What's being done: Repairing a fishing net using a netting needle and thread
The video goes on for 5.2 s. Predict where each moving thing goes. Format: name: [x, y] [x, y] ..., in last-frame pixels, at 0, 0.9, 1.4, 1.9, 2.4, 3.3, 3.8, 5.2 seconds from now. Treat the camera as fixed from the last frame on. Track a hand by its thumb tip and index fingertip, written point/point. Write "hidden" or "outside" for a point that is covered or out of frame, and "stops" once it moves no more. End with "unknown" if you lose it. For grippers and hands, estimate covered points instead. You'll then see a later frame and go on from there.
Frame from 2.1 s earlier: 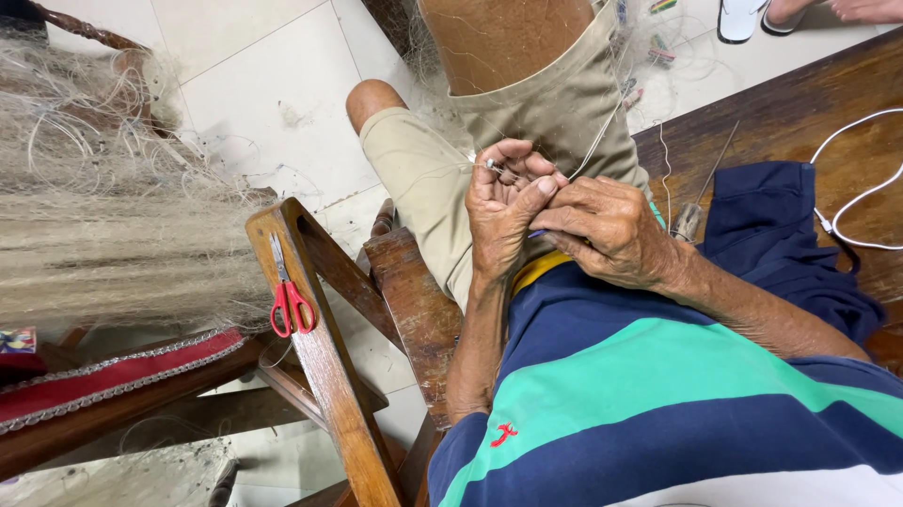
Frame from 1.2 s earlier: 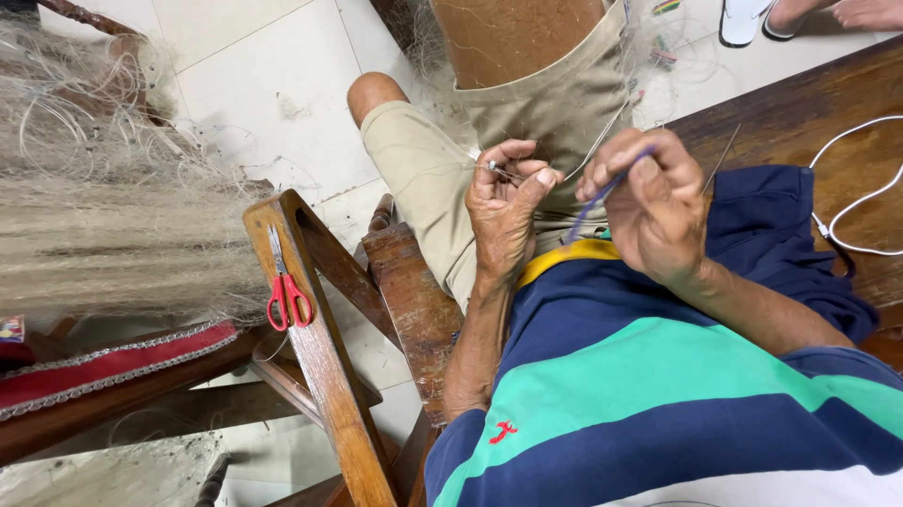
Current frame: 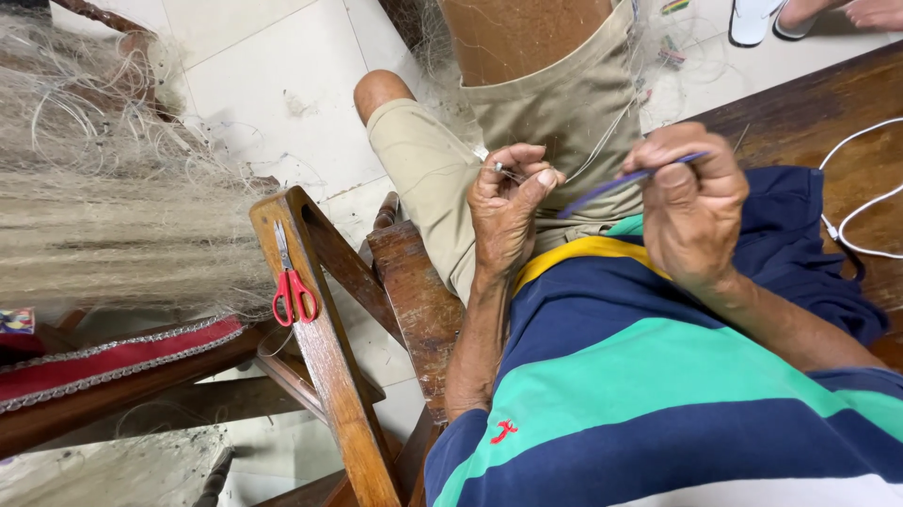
blue netting needle with thread: [628, 177] [655, 140] [642, 212] [611, 196] [596, 189] [601, 192] [603, 182] [577, 173]
right hand: [672, 173]/[659, 163] [646, 143]/[634, 123] [638, 227]/[609, 195] [606, 203]/[600, 181] [590, 186]/[590, 176] [583, 185]/[581, 176] [595, 179]/[592, 172] [571, 173]/[580, 159]

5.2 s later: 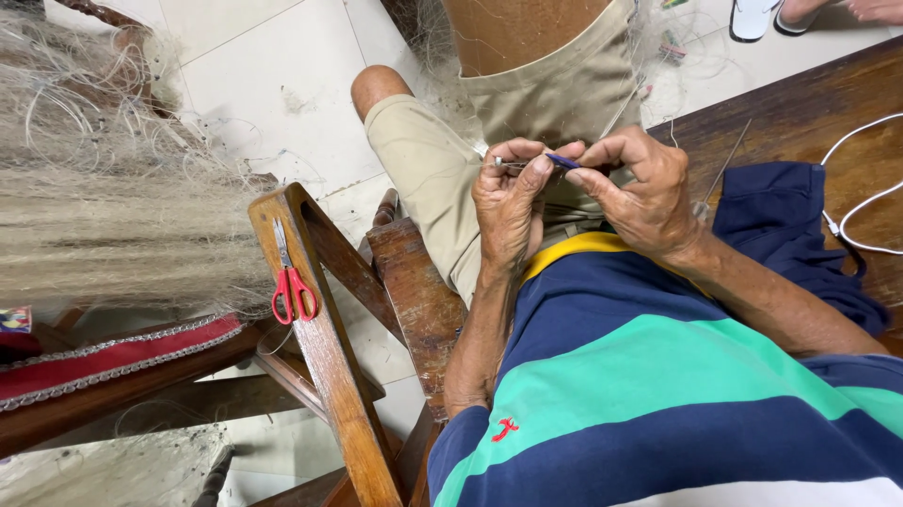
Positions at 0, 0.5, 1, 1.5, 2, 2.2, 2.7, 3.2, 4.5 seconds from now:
blue netting needle with thread: [581, 169] [576, 165] [560, 165] [589, 154] [623, 176] [635, 187] [617, 194] [612, 184] [690, 169]
fishing net section with white edge cord and sinker: [540, 166] [539, 167] [533, 166] [543, 166] [541, 165] [541, 165] [540, 165] [564, 163] [573, 159]
left hand: [553, 155]/[541, 143] [541, 158]/[530, 146] [541, 159]/[528, 147] [552, 163]/[540, 158] [545, 160]/[539, 153] [544, 158]/[543, 152] [537, 163]/[548, 148] [573, 157]/[580, 159] [578, 148]/[589, 152]
right hand: [576, 169]/[585, 155] [551, 164]/[552, 140] [539, 171]/[535, 153] [592, 155]/[599, 146] [644, 195]/[657, 185] [657, 207]/[680, 203] [648, 212]/[660, 212] [623, 203]/[638, 210] [725, 189]/[736, 178]

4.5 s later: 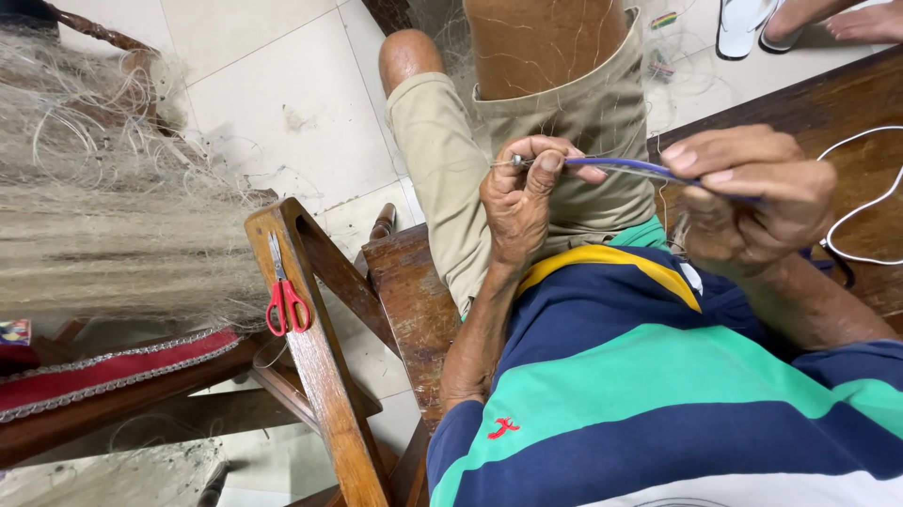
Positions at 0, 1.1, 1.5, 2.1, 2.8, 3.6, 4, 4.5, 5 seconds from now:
blue netting needle with thread: [660, 170] [702, 146] [700, 143] [689, 128] [680, 119] [678, 94] [684, 101] [658, 118] [643, 97]
fishing net section with white edge cord and sinker: [553, 163] [530, 178] [549, 182] [566, 195] [567, 191] [558, 190] [557, 188] [540, 166] [540, 161]
left hand: [557, 153]/[569, 156] [528, 165]/[536, 157] [553, 170]/[561, 170] [578, 188]/[574, 170] [574, 177]/[580, 175] [564, 176]/[572, 180] [561, 174]/[569, 176] [516, 163]/[547, 145] [533, 161]/[542, 136]
right hand: [693, 188]/[703, 178] [744, 143]/[746, 131] [745, 140]/[744, 122] [734, 107]/[726, 84] [732, 84]/[712, 66] [718, 44]/[682, 32] [720, 61]/[692, 44] [691, 91]/[663, 90] [658, 81]/[619, 73]

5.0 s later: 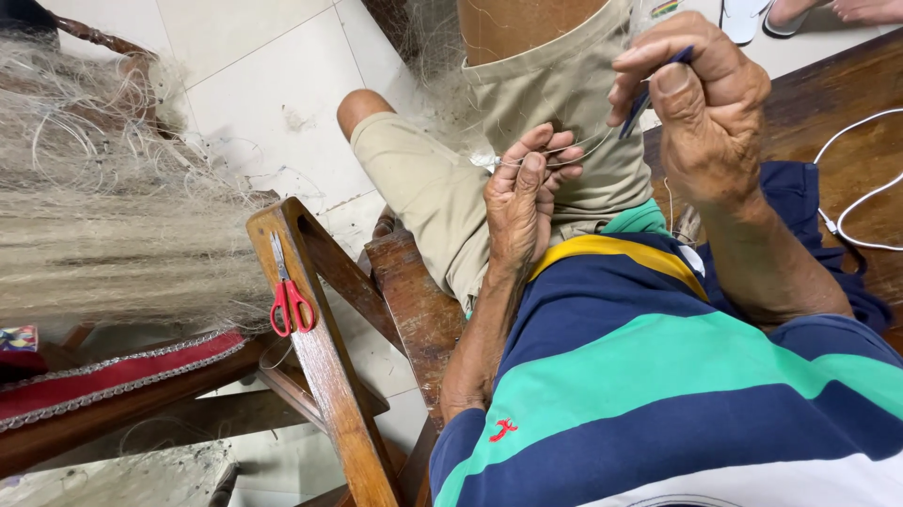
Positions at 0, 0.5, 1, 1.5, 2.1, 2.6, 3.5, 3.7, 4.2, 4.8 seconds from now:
blue netting needle with thread: [649, 90] [665, 109] [586, 179] [530, 207] [523, 199] [500, 190] [492, 196] [501, 196] [513, 184] [509, 182]
left hand: [537, 158]/[546, 132] [534, 198]/[538, 182] [585, 203]/[575, 168] [530, 215]/[540, 201] [534, 207]/[520, 184] [499, 199]/[510, 181] [482, 207]/[497, 188] [490, 208]/[500, 189] [507, 191]/[515, 172] [501, 186]/[518, 173]
right hand: [665, 73]/[624, 66] [652, 68]/[625, 56] [580, 166]/[571, 157] [546, 209]/[522, 188] [533, 179]/[531, 175] [528, 168]/[530, 170] [516, 186]/[519, 187] [511, 202]/[513, 188] [520, 179]/[526, 175] [534, 194]/[537, 193]

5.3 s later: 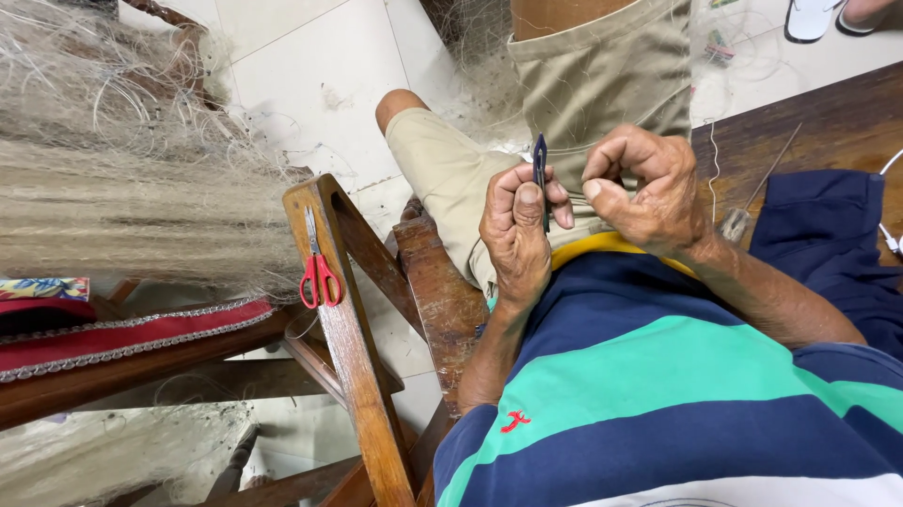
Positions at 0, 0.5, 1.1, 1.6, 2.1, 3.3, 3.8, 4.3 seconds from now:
blue netting needle with thread: [540, 183] [557, 185] [528, 173] [485, 174] [626, 282] [867, 187] outside hidden
fishing net section with white edge cord and sinker: [570, 151] [570, 151] [570, 151] [570, 151] [570, 151] [561, 140] [556, 161] [558, 191]
left hand: [529, 186]/[544, 171] [549, 191]/[557, 174] [516, 175]/[532, 161] [484, 193]/[486, 162] [622, 301]/[615, 268] [553, 155]/[575, 143] [561, 160]/[587, 150] [553, 178]/[572, 178]
right hand: [585, 179]/[587, 176] [548, 188]/[555, 184] [608, 191]/[614, 194] [594, 164]/[593, 131] [669, 323]/[615, 226] [846, 217]/[799, 219] outside/[851, 245] outside/[885, 138]

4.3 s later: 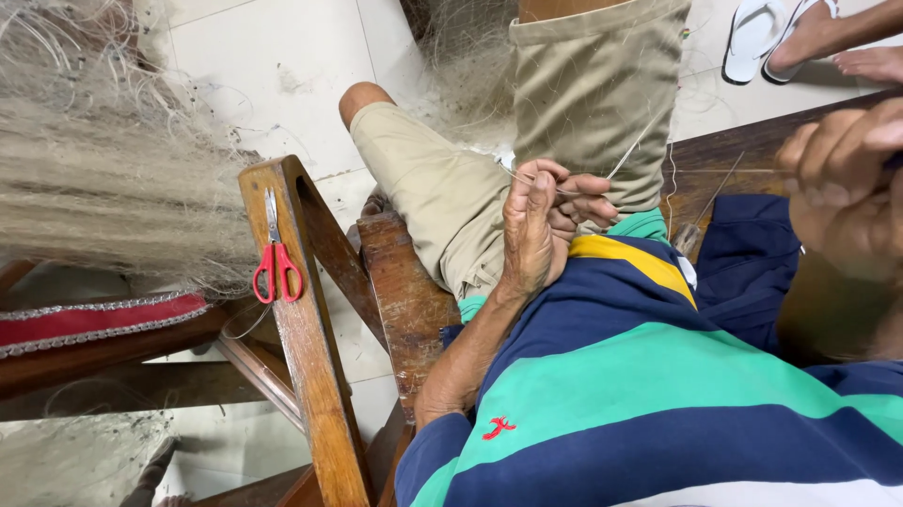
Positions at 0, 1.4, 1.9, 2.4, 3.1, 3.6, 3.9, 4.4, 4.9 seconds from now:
blue netting needle with thread: hidden hidden [780, 84] [825, 209] [597, 341] [573, 333] [646, 205] [569, 147] [559, 146]
fishing net section with white edge cord and sinker: [553, 189] [544, 190] [530, 181] [517, 185] [522, 195] [528, 189] [521, 186] stops
left hand: [543, 177]/[560, 178] [533, 177]/[566, 169] [526, 178]/[536, 170] [516, 182]/[527, 169] [525, 191]/[536, 184] [534, 185]/[536, 181] [527, 185]/[530, 187] [529, 186]/[531, 183] [526, 180]/[529, 177]
right hand: [896, 152]/[848, 161] [831, 129]/[835, 135] [775, 113]/[700, 119] [884, 160]/[818, 212] [611, 349]/[582, 343] [582, 333]/[567, 339] [654, 222]/[639, 208] [594, 135]/[577, 133] [613, 121]/[559, 134]

